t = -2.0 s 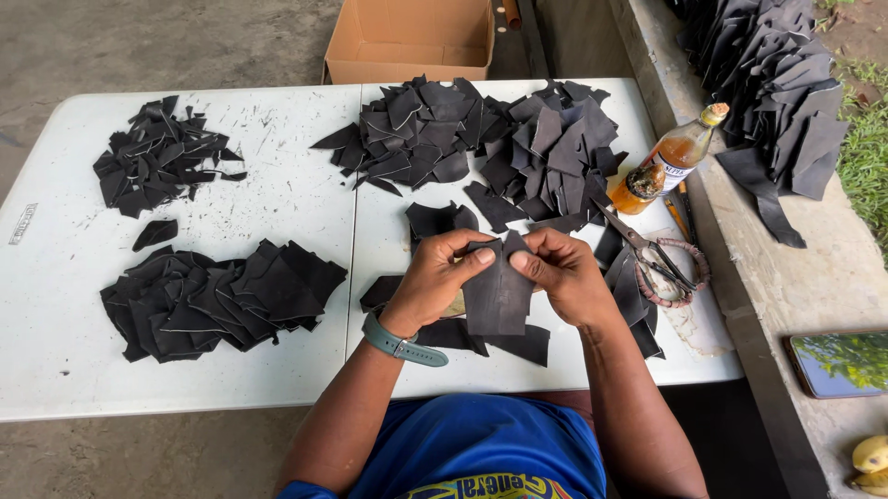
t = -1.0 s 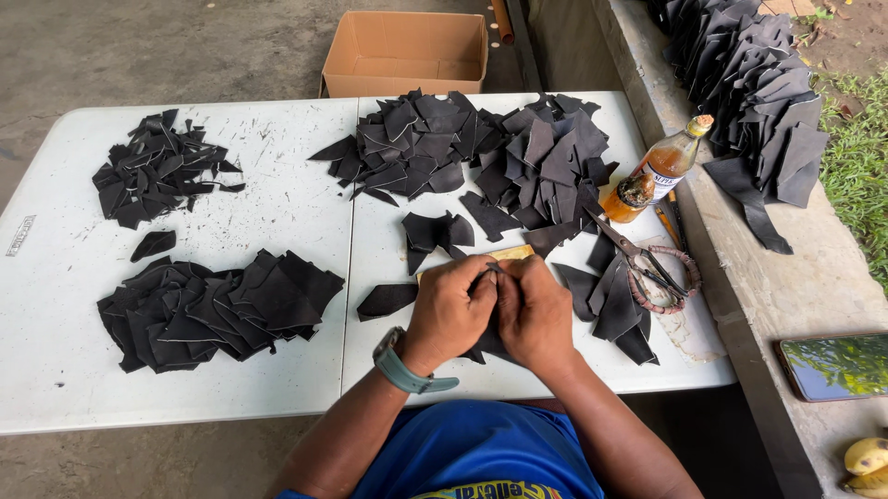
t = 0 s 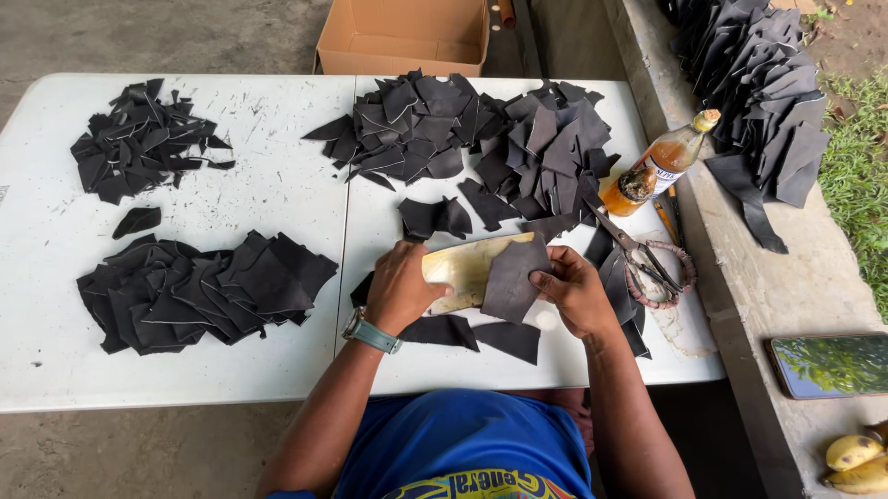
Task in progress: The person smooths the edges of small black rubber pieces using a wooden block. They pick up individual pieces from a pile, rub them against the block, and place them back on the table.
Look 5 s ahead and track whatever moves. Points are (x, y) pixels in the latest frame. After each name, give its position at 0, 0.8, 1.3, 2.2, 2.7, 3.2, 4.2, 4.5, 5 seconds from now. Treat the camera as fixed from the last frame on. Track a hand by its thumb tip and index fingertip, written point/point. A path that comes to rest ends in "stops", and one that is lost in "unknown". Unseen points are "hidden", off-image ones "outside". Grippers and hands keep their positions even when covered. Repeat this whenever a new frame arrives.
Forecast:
yellowish wooden block: (472, 273) (467, 250) (469, 253) (540, 234) (581, 220) (502, 265) (490, 248) (497, 246) (488, 247)
wide seamed black rubber piece: (515, 279) (481, 238) (479, 247) (326, 282) stops
tapered black rubber piece: hidden (481, 295) (481, 295) (481, 295) (478, 286) (485, 254) (464, 247) (467, 245) (472, 243)
left hand: (450, 288)/(427, 252) (416, 227)/(424, 215) (417, 226)/(425, 215) (317, 261)/(298, 242) (481, 301)/(463, 273) (472, 263)/(458, 261) (441, 238)/(443, 237) (451, 259)/(459, 245) (435, 249)/(445, 241)
right hand: (535, 276)/(537, 259) (500, 231)/(520, 212) (494, 233)/(511, 223) (591, 232)/(594, 225) (643, 235)/(652, 233) (548, 248)/(554, 238) (473, 282)/(472, 265) (478, 280)/(475, 267) (480, 291)/(480, 278)

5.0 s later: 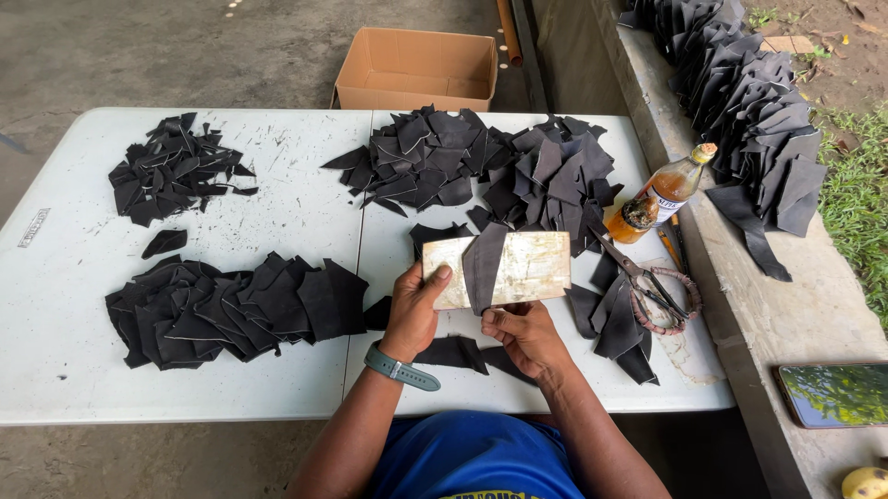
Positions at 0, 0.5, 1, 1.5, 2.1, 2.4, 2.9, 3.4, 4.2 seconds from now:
yellowish wooden block: (497, 269) (492, 271) (494, 269) (384, 220) (371, 224) (365, 222) (377, 224) (377, 229) (478, 236)
tapered black rubber piece: (483, 265) (478, 265) (483, 265) (368, 220) (354, 224) (349, 222) (362, 226) (361, 230) (457, 238)
pointed black rubber piece: (479, 216) (479, 216) (479, 216) (479, 216) (479, 216) (479, 216) (479, 216) (487, 238) hidden
small curved black rubber piece: (469, 271) (469, 271) (469, 271) (469, 271) (466, 277) (476, 324) (485, 327) stops
angular black rubber piece: (462, 242) (462, 242) (462, 242) (462, 242) (462, 242) (462, 242) (462, 241) (505, 296) (510, 282)
angular black rubber piece: (426, 234) (426, 234) (426, 234) (426, 234) (426, 234) (426, 234) (432, 255) (483, 294) (483, 294)
left hand: (445, 270)/(455, 262) (442, 268)/(449, 258) (469, 293)/(466, 276) (367, 253)/(354, 244) (354, 258)/(343, 246) (348, 256)/(335, 242) (361, 262)/(344, 244) (359, 263)/(346, 251) (452, 262)/(453, 256)
right hand: (488, 312)/(488, 300) (489, 312)/(488, 302) (490, 310)/(490, 300) (563, 260)/(568, 248) (486, 285)/(475, 266) (508, 341)/(483, 328) (470, 260)/(474, 237) (524, 261)/(517, 253) (509, 278)/(514, 287)

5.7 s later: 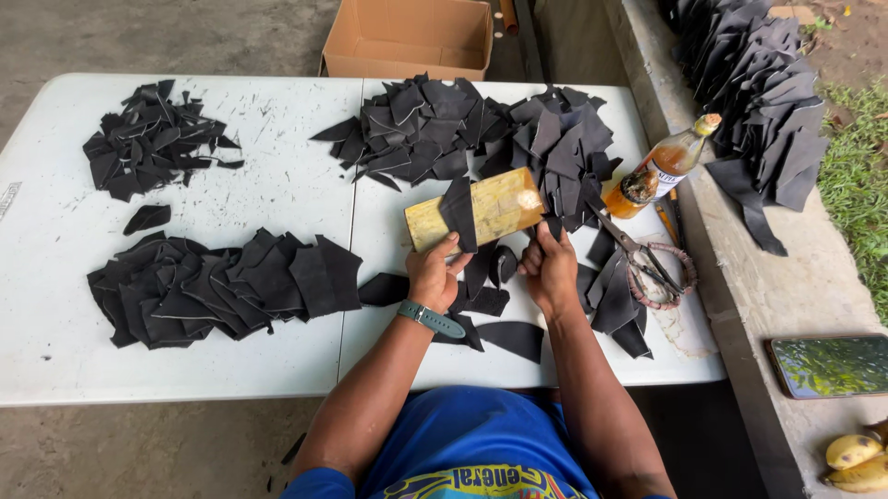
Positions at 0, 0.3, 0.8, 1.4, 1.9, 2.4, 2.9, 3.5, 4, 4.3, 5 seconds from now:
yellowish wooden block: (475, 211) (487, 223) (463, 196) (410, 195) (456, 209) (493, 222) (493, 219) (486, 224) (496, 233) (485, 231) (481, 230)
tapered black rubber piece: (458, 212) (470, 218) (441, 195) (405, 190) (434, 198) (456, 222) (453, 220) (454, 224) (449, 229) stops
pointed black rubber piece: hidden hidden hidden (475, 268) (523, 247) (493, 239) (485, 238) (486, 235) (482, 240) stops
angular black rubber piece: (505, 262) (543, 248) (516, 284) (523, 308) stops
left hand: (456, 236)/(447, 226) (464, 240)/(456, 230) (436, 222)/(424, 211) (396, 221)/(386, 211) (421, 226)/(414, 219) (437, 244)/(430, 232) (437, 242)/(430, 235) (436, 248)/(427, 238) (430, 248)/(429, 241) stops
right hand: (539, 225)/(539, 234) (552, 263)/(546, 255) (513, 297)/(512, 269) (484, 281)/(462, 252) (531, 260)/(529, 251) (499, 247)/(513, 237) (495, 243)/(505, 232) (512, 248)/(513, 234) (503, 260)/(507, 245) (526, 246)/(514, 240) (504, 261)/(532, 230)

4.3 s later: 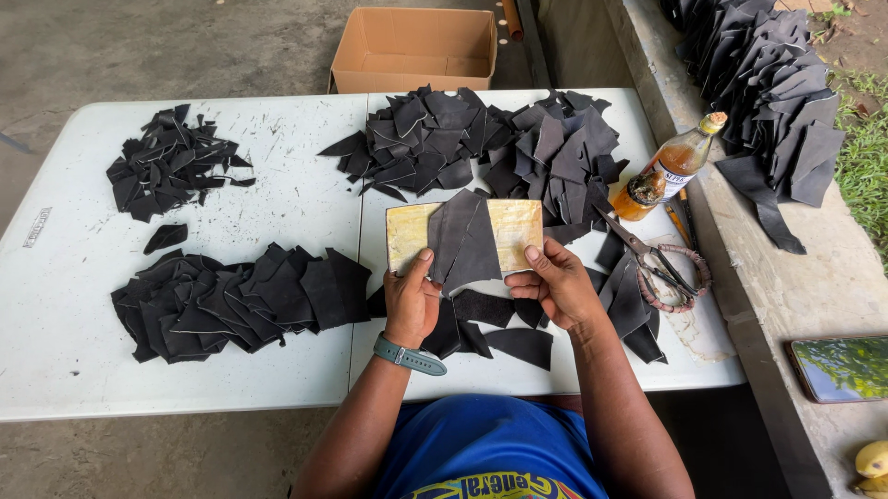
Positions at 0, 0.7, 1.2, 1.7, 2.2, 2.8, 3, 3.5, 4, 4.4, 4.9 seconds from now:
yellowish wooden block: (465, 238) (461, 237) (460, 239) (446, 260) (462, 257) stops
tapered black rubber piece: (447, 234) (450, 233) (450, 233) (458, 257) (468, 246) (488, 251) (491, 254) (480, 283) (484, 280) (484, 283) (487, 296)
pointed black rubber piece: (476, 245) (479, 244) (479, 245) (479, 268) (493, 260) (520, 273) (522, 273) (511, 292) (520, 289) (520, 291) (523, 305)
left hand: (427, 255)/(423, 243) (428, 253)/(428, 244) (428, 255)/(428, 246) (444, 270)/(439, 253) (445, 249)/(432, 226) (495, 268)/(500, 245) (499, 271)/(496, 252) (491, 269)/(491, 254) (497, 268)/(501, 252) (495, 268)/(493, 253) (502, 275)/(502, 254)
right hand: (530, 249)/(519, 243) (509, 265)/(537, 233) (535, 251)/(542, 244) (487, 262)/(497, 255) (508, 250)/(513, 229) (519, 277)/(524, 265) (518, 277)/(526, 265) (510, 290)/(513, 274) (515, 274)/(521, 262) (513, 272)/(520, 262) (522, 278)/(524, 269)

